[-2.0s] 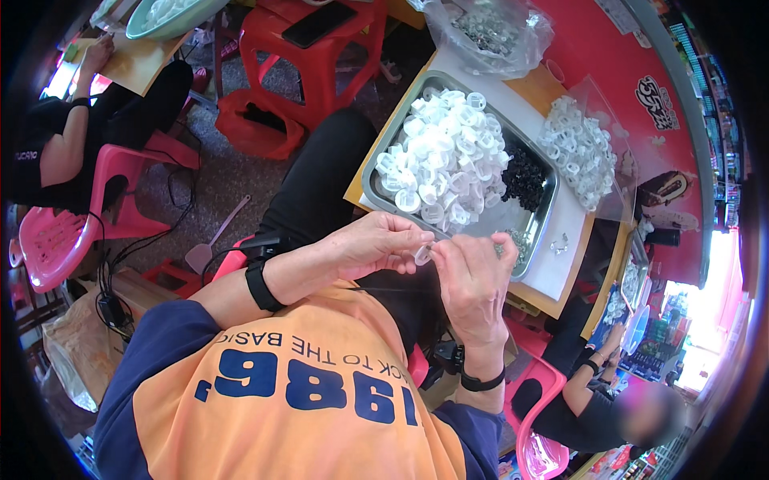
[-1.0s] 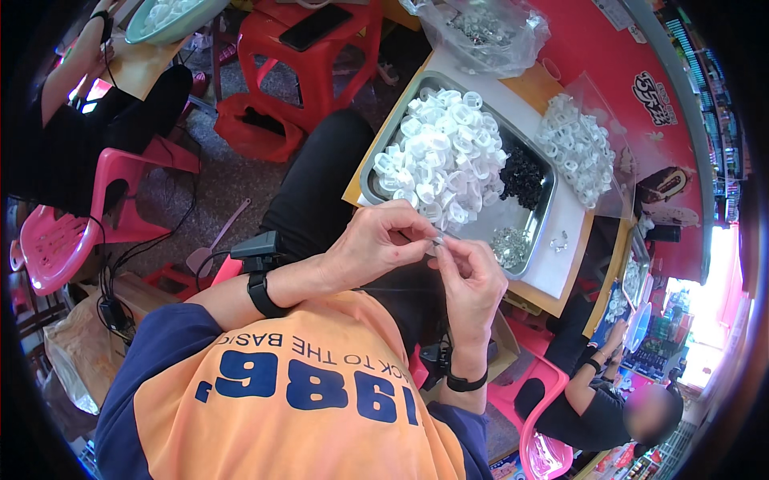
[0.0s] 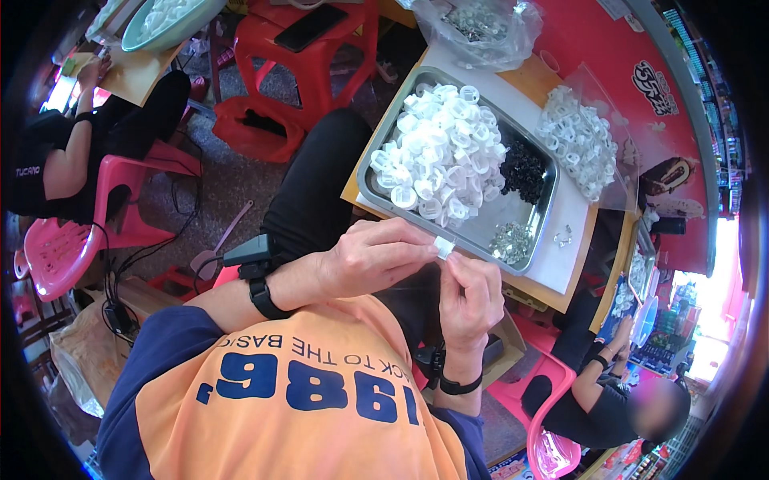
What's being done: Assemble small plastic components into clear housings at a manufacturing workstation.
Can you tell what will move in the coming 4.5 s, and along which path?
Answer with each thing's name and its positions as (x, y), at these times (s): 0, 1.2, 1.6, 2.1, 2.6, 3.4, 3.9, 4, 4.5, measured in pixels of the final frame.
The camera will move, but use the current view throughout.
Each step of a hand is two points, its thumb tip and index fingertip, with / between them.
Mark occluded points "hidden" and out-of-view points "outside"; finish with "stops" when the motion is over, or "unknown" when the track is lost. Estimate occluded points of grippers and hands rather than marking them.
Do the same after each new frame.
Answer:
clear round plastic housing: (443, 247) (449, 251) (444, 243) (440, 247) (471, 230) hidden hidden hidden hidden
clear round plastic housing: hidden hidden hidden hidden hidden (472, 209) (448, 227) (437, 232) (442, 237)
left hand: (422, 256)/(430, 248) (425, 269)/(437, 258) (426, 256)/(433, 244) (420, 258)/(429, 247) (422, 247)/(434, 227) (410, 216)/(417, 209) (435, 207)/(448, 223) (429, 211)/(442, 224) (426, 220)/(439, 227)
right hand: (442, 257)/(449, 258) (449, 254)/(462, 254) (443, 255)/(456, 247) (441, 256)/(450, 255) (480, 234)/(485, 231) (476, 206)/(481, 203) (458, 244)/(463, 236) (447, 249)/(453, 240) (445, 253)/(454, 240)

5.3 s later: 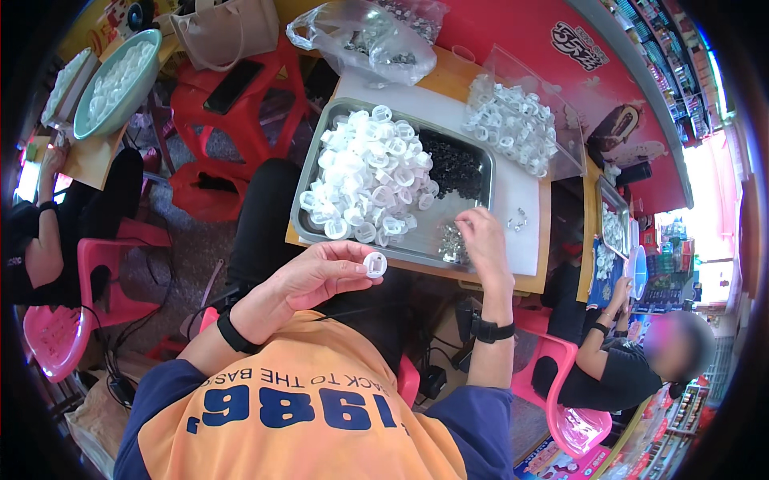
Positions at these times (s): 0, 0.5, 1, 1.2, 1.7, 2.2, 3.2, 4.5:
small silver metal clip: hidden (463, 228) (430, 237) (411, 251) (397, 257) (401, 257) hidden hidden
left hand: (361, 265)/(373, 253) (362, 253)/(374, 251) (375, 234)/(388, 238) (389, 239)/(392, 244) (388, 248)/(390, 253) (375, 241)/(392, 243) (372, 252)/(387, 252) (362, 241)/(380, 248)
right hand: (461, 221)/(460, 219) (464, 230)/(457, 219) (439, 241)/(433, 230) (420, 248)/(420, 239) (400, 262)/(402, 254) (403, 264)/(408, 256) (390, 275)/(391, 267) (399, 258)/(406, 241)

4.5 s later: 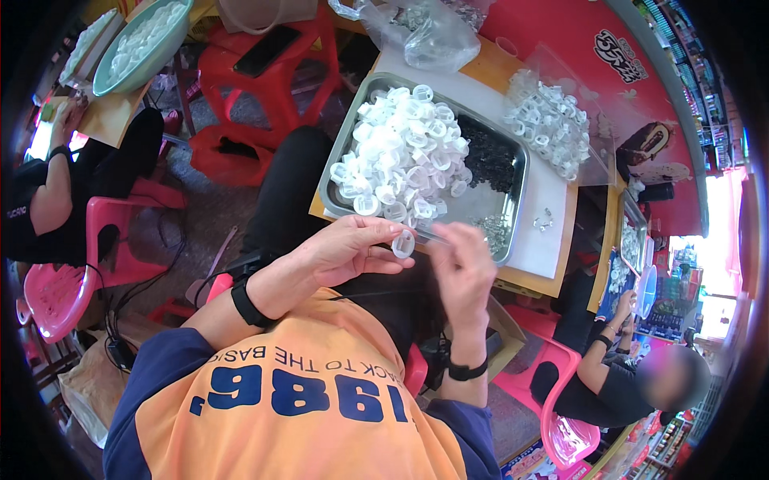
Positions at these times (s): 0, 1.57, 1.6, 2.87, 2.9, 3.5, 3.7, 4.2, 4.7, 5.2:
clear round plastic housing: (402, 244) (401, 240) (401, 241) (405, 246) (405, 246) (402, 247) (401, 249) (398, 260) (393, 269) (399, 261)
small black plastic insert: hidden (473, 234) (473, 234) (475, 237) (474, 236) (469, 235) (455, 247) (404, 254) (398, 261) (401, 252)
left hand: (393, 221)/(409, 231) (389, 221)/(410, 224) (389, 221)/(410, 224) (389, 229)/(411, 230) (389, 230)/(411, 230) (388, 233)/(407, 233) (388, 233)/(408, 237) (386, 235)/(408, 251) (387, 247)/(405, 260) (390, 244)/(403, 248)
right hand: (429, 244)/(438, 227) (475, 236)/(475, 216) (473, 237)/(474, 218) (483, 240)/(479, 233) (483, 240)/(478, 233) (476, 239)/(471, 232) (448, 250)/(458, 240) (411, 260)/(415, 249) (407, 267)/(408, 256) (405, 256)/(405, 244)

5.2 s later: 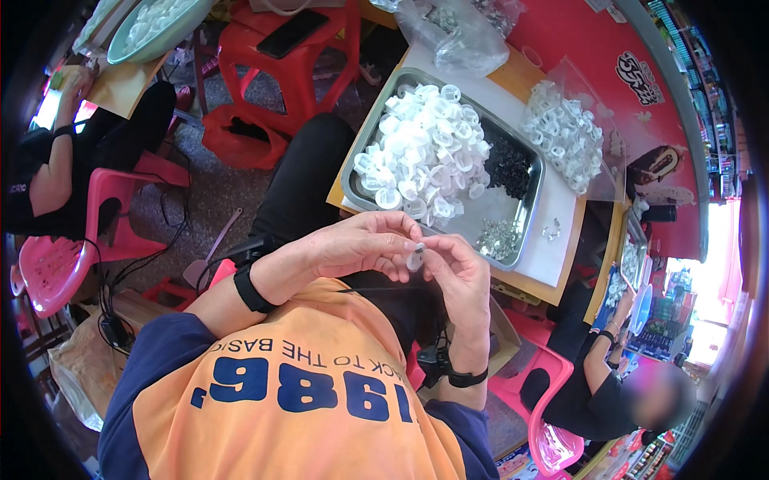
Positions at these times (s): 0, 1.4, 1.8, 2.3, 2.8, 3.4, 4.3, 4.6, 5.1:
clear round plastic housing: (416, 257) (415, 240) (421, 240) (424, 243) (422, 244) (419, 243) (418, 240) (416, 243) (428, 240)
left hand: (410, 240)/(421, 244) (405, 238)/(412, 228) (408, 234)/(420, 225) (412, 238)/(422, 227) (409, 236)/(422, 228) (409, 242)/(421, 232) (408, 232)/(417, 226) (405, 242)/(411, 231) (409, 246)/(416, 233)
right hand: (422, 252)/(422, 241) (415, 239)/(424, 240) (423, 236)/(429, 230) (432, 242)/(436, 235) (431, 242)/(437, 234) (429, 242)/(433, 237) (422, 241)/(427, 232) (420, 242)/(428, 238) (426, 247)/(437, 249)

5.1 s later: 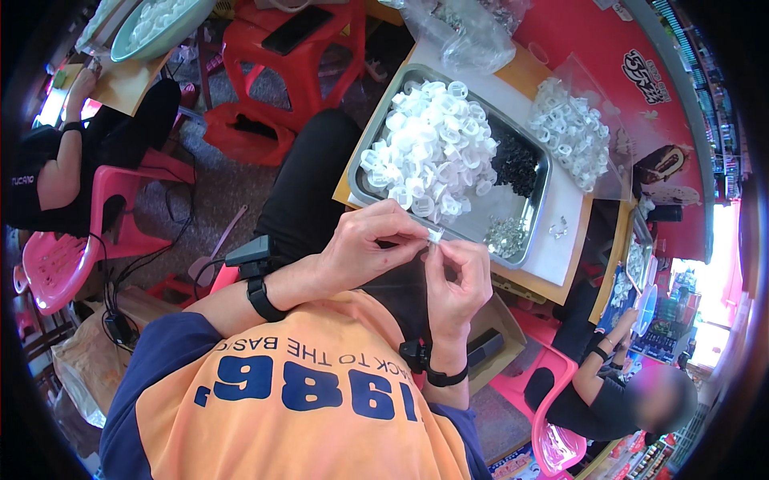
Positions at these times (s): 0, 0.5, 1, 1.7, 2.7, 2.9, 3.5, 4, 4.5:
clear round plastic housing: (434, 236) (433, 241) (491, 220) hidden hidden hidden hidden hidden hidden
clear round plastic housing: hidden hidden hidden (482, 191) (432, 241) (430, 241) (429, 243) (445, 228) (434, 235)
small silver metal clip: hidden hidden hidden hidden hidden hidden (492, 217) (466, 240) (456, 235)
left hand: (415, 243)/(422, 230) (413, 247)/(421, 239) (411, 241)/(422, 221) (410, 229)/(417, 220) (425, 253)/(435, 231) (426, 249)/(433, 232) (426, 243)/(437, 233) (464, 240)/(458, 237) (453, 229)/(450, 234)
right hand: (432, 244)/(443, 245) (431, 249)/(440, 253) (499, 216)/(499, 213) (473, 196)/(487, 180) (467, 235)/(473, 225) (497, 221)/(501, 216) (508, 222)/(503, 222) (470, 243)/(466, 239) (450, 243)/(458, 232)

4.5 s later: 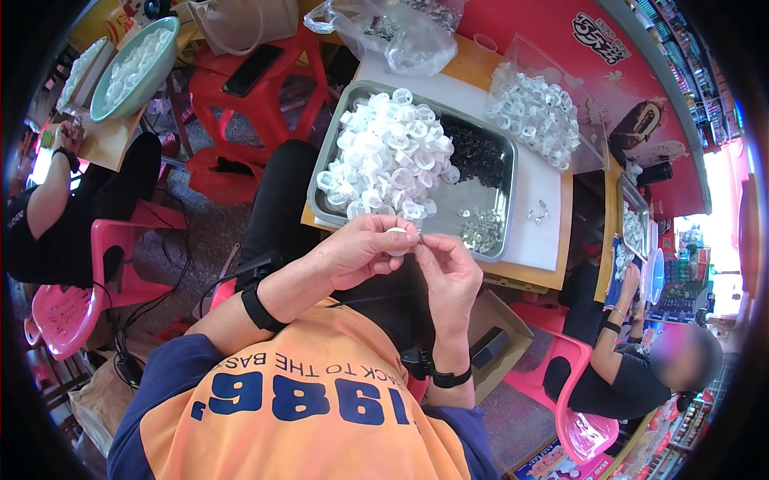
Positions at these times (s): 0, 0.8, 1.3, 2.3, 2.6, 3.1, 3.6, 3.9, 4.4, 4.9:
small black plastic insert: hidden hidden hidden hidden hidden hidden hidden (486, 192) (468, 227) (405, 247)
left hand: (413, 232)/(412, 237) (400, 236)/(404, 244) (387, 224)/(412, 226) (389, 238)/(403, 221) (387, 229)/(403, 218) (378, 225)/(396, 216) (374, 223)/(392, 217) (376, 225)/(395, 218) (381, 227)/(398, 227) (383, 228)/(401, 236)
right hand: (416, 246)/(423, 235) (418, 253)/(422, 246) (418, 250)/(421, 241) (404, 251)/(405, 243) (403, 252)/(408, 236) (459, 213)/(462, 200) (471, 180)/(475, 177) (489, 193)/(487, 189) (473, 230)/(472, 218) (406, 251)/(411, 237)

